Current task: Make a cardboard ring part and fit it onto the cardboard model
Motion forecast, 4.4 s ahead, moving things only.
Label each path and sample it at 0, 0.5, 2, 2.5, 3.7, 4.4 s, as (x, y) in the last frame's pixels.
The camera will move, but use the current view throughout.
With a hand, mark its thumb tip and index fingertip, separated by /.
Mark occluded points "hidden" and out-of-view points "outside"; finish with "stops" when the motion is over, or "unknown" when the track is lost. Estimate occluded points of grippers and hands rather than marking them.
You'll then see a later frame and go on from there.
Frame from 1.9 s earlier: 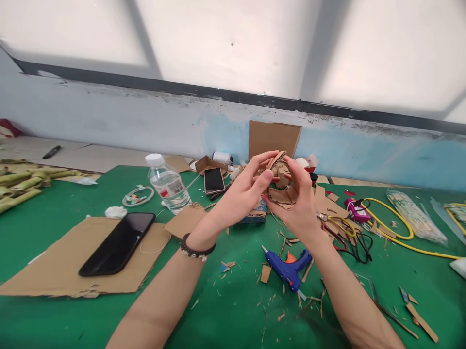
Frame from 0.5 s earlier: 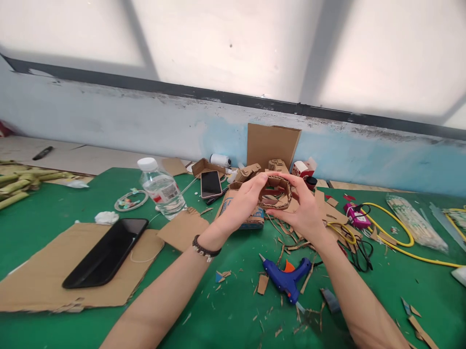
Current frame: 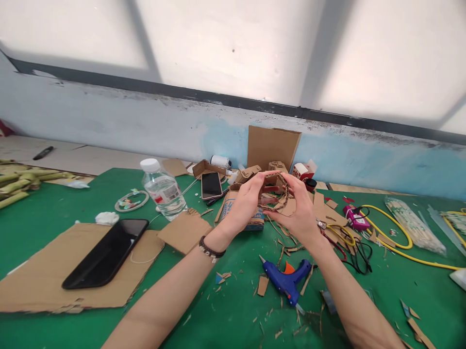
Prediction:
creased cardboard strip: (272, 191) (270, 194) (262, 193) (262, 197) (283, 210) (286, 216)
red and yellow handled scissors: (335, 233) (335, 233) (343, 228) (298, 242) (294, 249) (297, 251)
left hand: (266, 173)/(279, 172) (268, 173)/(279, 174) (266, 177)/(270, 177) (274, 195)/(270, 178) (289, 220)/(286, 194) (294, 230)/(293, 202)
right hand: (263, 211)/(280, 175) (260, 212)/(278, 177) (338, 227)/(343, 221) (302, 250)/(283, 244) (292, 252)/(279, 255) (293, 248)/(281, 262)

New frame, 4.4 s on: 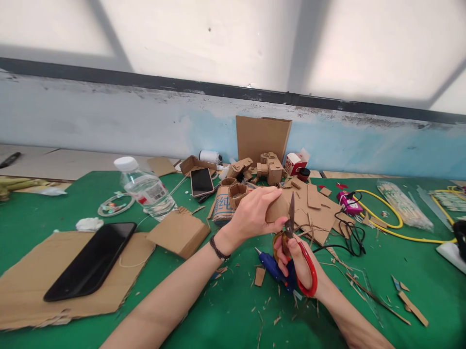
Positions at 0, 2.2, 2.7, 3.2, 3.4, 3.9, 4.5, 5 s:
creased cardboard strip: (277, 207) (257, 195) (257, 192) (266, 192) (264, 192) (263, 191) (265, 194) (264, 195)
red and yellow handled scissors: (291, 240) hidden (293, 225) (281, 231) stops
left hand: (287, 220)/(284, 192) (259, 206)/(253, 172) (268, 202)/(259, 172) (275, 202)/(269, 183) (273, 200)/(267, 182) (273, 197)/(267, 181) (274, 201)/(271, 184) (274, 203)/(271, 187)

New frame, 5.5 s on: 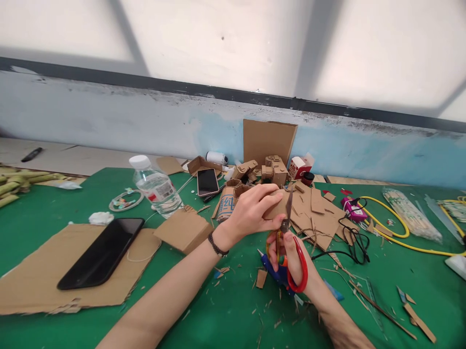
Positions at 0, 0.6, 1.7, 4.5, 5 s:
creased cardboard strip: (277, 205) (279, 207) (279, 211) (246, 201) (250, 220)
red and yellow handled scissors: (286, 236) (287, 238) (287, 240) (314, 209) (314, 209)
left hand: (284, 213)/(284, 197) (285, 216)/(289, 200) (287, 223)/(288, 200) (207, 156)/(233, 147) (203, 168)/(227, 159)

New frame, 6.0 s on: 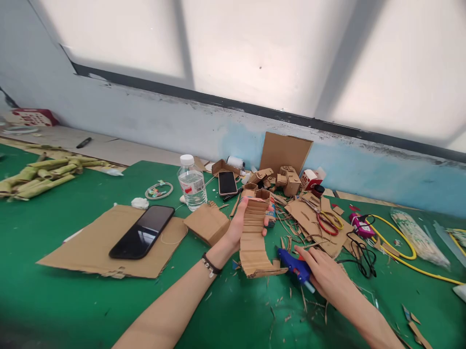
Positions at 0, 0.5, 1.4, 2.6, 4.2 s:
creased cardboard strip: (253, 242) (255, 244) (271, 263) stops
blue hot glue gun: (297, 268) (301, 256) (308, 231) (305, 238) (307, 231)
left hand: (250, 196)/(264, 203) (251, 196)/(266, 205) (267, 213)/(275, 220) (271, 218)/(277, 224) (265, 212)/(274, 219)

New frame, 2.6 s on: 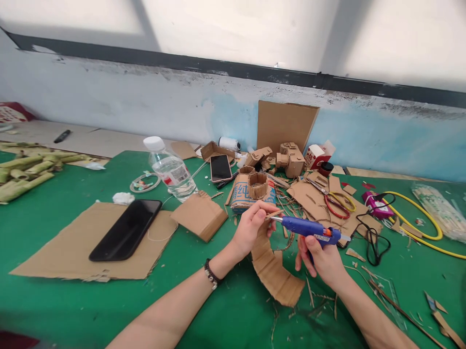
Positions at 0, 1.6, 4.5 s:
creased cardboard strip: (269, 267) (268, 264) (260, 242)
blue hot glue gun: (309, 233) (313, 224) (311, 244)
left hand: (265, 209)/(276, 213) (258, 202)/(271, 209) (231, 187)/(257, 193)
right hand: (304, 234)/(302, 254) (306, 223)/(308, 250) (324, 216)/(308, 217)

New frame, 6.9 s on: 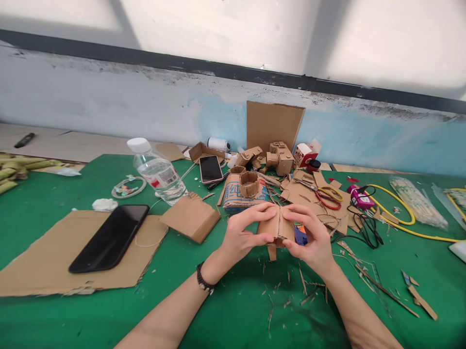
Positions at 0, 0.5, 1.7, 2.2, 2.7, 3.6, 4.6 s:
creased cardboard strip: (277, 227) (276, 228) (275, 232) (268, 237) (269, 236) (272, 239) (274, 240)
left hand: (273, 238)/(274, 214) (274, 241)/(275, 214) (257, 208)/(280, 206) (249, 210)/(273, 213) (255, 207)/(276, 212) (276, 209)/(281, 209) (273, 212)/(284, 211)
right hand: (281, 240)/(283, 216) (281, 238)/(283, 216) (283, 217)/(278, 210) (275, 223)/(271, 216) (276, 220)/(273, 216) (278, 217)/(279, 214) (279, 218)/(278, 215)

